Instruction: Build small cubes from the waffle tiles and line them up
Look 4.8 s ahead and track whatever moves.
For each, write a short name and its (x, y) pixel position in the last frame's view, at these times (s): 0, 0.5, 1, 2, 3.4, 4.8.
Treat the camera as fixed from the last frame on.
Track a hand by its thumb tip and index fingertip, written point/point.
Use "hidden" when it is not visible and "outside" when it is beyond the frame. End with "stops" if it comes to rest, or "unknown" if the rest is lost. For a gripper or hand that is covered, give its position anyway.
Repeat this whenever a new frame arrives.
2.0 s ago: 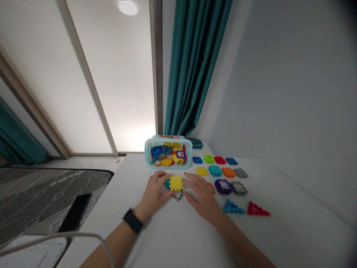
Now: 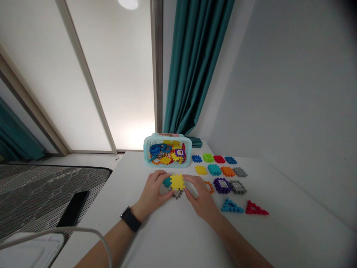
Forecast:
yellow square waffle tile: (177, 182) (177, 183) (177, 183) (178, 185) (204, 169) (201, 169)
left hand: (172, 191)/(171, 178) (171, 191)/(172, 177) (172, 191)/(172, 179) (176, 194)/(174, 179) (199, 173)/(199, 167) (194, 186)/(198, 180)
right hand: (186, 189)/(182, 179) (187, 189)/(182, 179) (184, 191)/(182, 178) (185, 192)/(180, 183) (211, 174)/(206, 170) (208, 173)/(202, 169)

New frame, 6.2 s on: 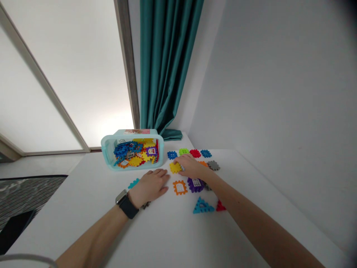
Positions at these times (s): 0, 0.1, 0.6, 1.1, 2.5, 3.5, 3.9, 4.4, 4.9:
turquoise square waffle tile: (134, 184) (134, 184) (134, 184) (134, 184) hidden (134, 197) (134, 197) (134, 194) (136, 197)
left hand: (166, 188)/(170, 179) (167, 188)/(170, 179) (167, 188)/(170, 179) (167, 189)/(171, 179) (162, 189)/(164, 178) (130, 204)/(138, 193) (130, 205)/(133, 194) (129, 203)/(124, 201) (131, 206)/(122, 210)
right hand: (180, 173)/(175, 166) (180, 173)/(174, 165) (180, 173)/(173, 166) (179, 173)/(172, 163) (174, 177)/(168, 169) (147, 206)/(143, 202) (149, 206)/(145, 202) (148, 203)/(143, 197) (146, 203)/(140, 198)

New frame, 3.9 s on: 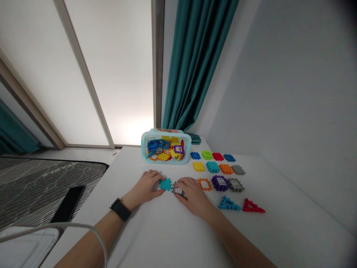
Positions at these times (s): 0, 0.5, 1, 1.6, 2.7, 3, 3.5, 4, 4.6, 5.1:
turquoise square waffle tile: (166, 185) (167, 181) (171, 182) (172, 181) (174, 186) (176, 185) (173, 184) (172, 182) (175, 183) (175, 186)
left hand: (162, 191)/(164, 183) (162, 189)/(159, 185) (167, 189)/(162, 190) (167, 188)/(167, 175) (164, 185)/(168, 182) (167, 190)/(170, 179) (167, 191)/(168, 177) (166, 189)/(167, 175) (169, 185)/(171, 187) (171, 182)/(168, 193)
right hand: (178, 194)/(174, 190) (178, 191)/(175, 185) (178, 190)/(175, 184) (180, 188)/(175, 182) (175, 190)/(174, 176) (175, 189)/(174, 177) (176, 193)/(173, 177) (180, 189)/(174, 183) (181, 184)/(178, 184) (179, 182)/(176, 185)

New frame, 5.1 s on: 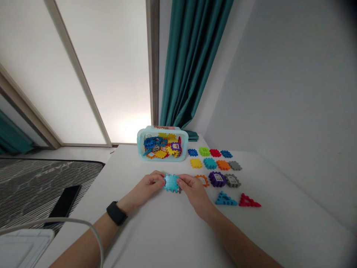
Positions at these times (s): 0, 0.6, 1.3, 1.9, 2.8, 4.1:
turquoise square waffle tile: (172, 183) (172, 182) (170, 178) (174, 178) (213, 161) (212, 161)
left hand: (167, 180)/(165, 190) (167, 185)/(169, 182) (166, 186)/(166, 173) (169, 186)/(169, 173) (198, 171)/(202, 166) (206, 166)/(208, 166)
right hand: (176, 179)/(173, 182) (178, 182)/(175, 184) (176, 186)/(172, 179) (179, 185)/(172, 176) (219, 168)/(214, 160) (216, 167)/(214, 163)

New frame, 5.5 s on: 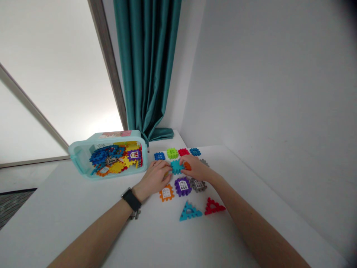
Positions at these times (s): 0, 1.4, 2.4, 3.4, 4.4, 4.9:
grey waffle tile with white window: (134, 213) (134, 213) (126, 208) (123, 209) (121, 218) (129, 206)
left hand: (170, 176)/(173, 173) (124, 203)/(128, 197) (125, 218)/(121, 206) (122, 219)/(122, 198) (123, 228)/(124, 208) (122, 219)/(119, 203)
right hand: (182, 172)/(180, 167) (147, 204)/(140, 197) (134, 218)/(123, 208) (122, 215)/(125, 206) (118, 222)/(123, 202) (131, 209)/(130, 195)

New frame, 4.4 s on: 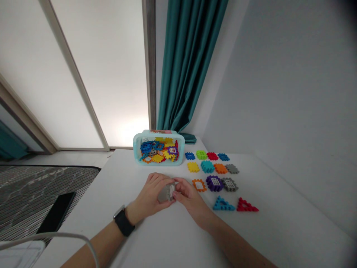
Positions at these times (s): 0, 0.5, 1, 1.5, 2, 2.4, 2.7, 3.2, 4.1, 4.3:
grey waffle tile with white window: (171, 192) (173, 187) (171, 184) (171, 185) (171, 185) (171, 184) (174, 182) (198, 181) (231, 181) (230, 182)
left hand: (173, 199)/(175, 185) (169, 194)/(169, 182) (166, 191)/(167, 180) (167, 193)/(167, 180) (167, 192)/(167, 180) (169, 192)/(167, 180) (171, 192)/(170, 178) (194, 190)/(193, 177) (223, 185)/(225, 182) (222, 185)/(224, 181)
right hand: (172, 193)/(171, 182) (177, 189)/(174, 178) (180, 193)/(169, 186) (180, 194)/(170, 185) (179, 192)/(172, 186) (179, 192)/(173, 185) (182, 191)/(174, 183) (206, 190)/(199, 182) (240, 189)/(235, 181) (238, 190)/(233, 183)

